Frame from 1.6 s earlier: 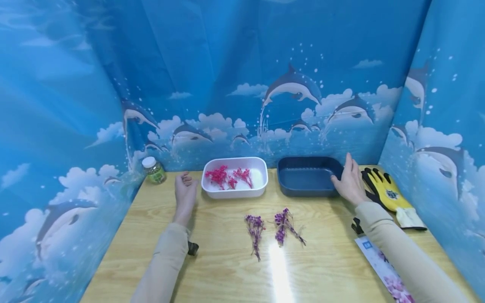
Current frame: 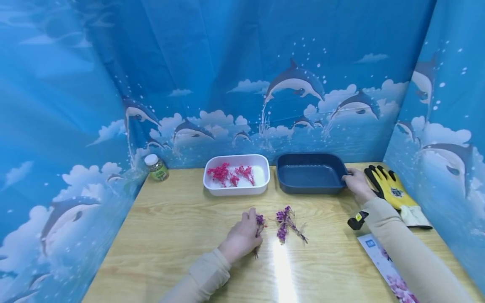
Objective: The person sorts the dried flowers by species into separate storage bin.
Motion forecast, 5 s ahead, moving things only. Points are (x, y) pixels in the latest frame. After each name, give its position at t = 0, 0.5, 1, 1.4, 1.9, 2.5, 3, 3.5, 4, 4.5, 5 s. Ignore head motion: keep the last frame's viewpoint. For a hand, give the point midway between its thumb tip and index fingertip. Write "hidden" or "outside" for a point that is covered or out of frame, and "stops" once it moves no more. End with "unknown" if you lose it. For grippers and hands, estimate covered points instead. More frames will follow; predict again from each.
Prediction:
purple dried flower sprig: (260, 226) (254, 221) (251, 210) (262, 192) (275, 170) (281, 160) (282, 161) (290, 171) stops
left hand: (256, 226) (251, 221) (253, 208) (263, 192) (276, 170) (281, 159) (282, 160) (280, 162) (291, 171) (304, 198) (295, 215)

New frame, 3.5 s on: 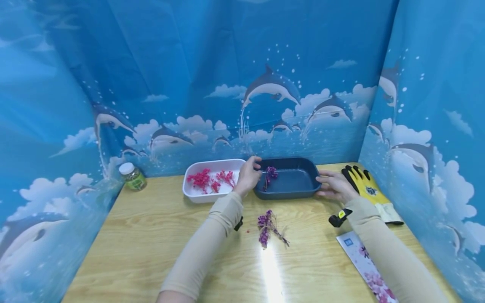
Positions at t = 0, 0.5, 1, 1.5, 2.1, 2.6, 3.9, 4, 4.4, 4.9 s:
purple dried flower sprig: (264, 237) (264, 237) (264, 237) (264, 237) (266, 237) (271, 235) (268, 176) (268, 173) (268, 168) (272, 172)
left hand: (261, 165) (271, 174) (284, 200) (276, 218) (270, 238) (271, 233) (270, 176) (269, 172) (269, 165) (272, 171)

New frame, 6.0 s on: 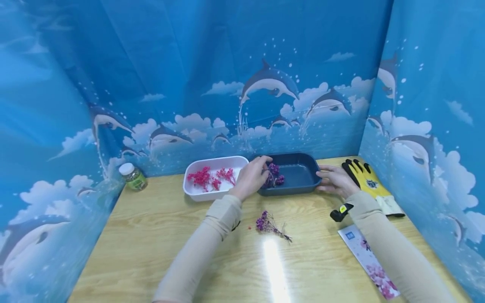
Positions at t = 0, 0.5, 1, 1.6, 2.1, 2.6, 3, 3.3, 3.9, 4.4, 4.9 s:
purple dried flower sprig: (268, 226) (268, 226) (268, 226) (274, 232) (276, 232) (277, 218) (279, 201) (279, 187) (274, 174) (276, 171) (287, 172)
left hand: (270, 166) (280, 188) (283, 210) (279, 231) (275, 232) (284, 219) (287, 203) (286, 191) (275, 169) (276, 163) (283, 166)

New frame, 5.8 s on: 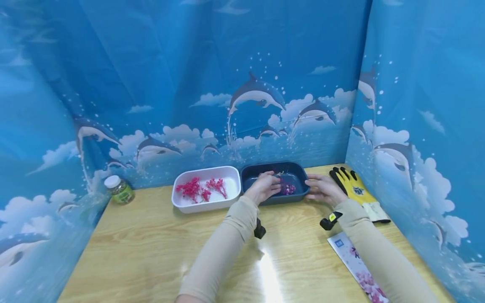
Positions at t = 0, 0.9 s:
left hand: (276, 177) (264, 164)

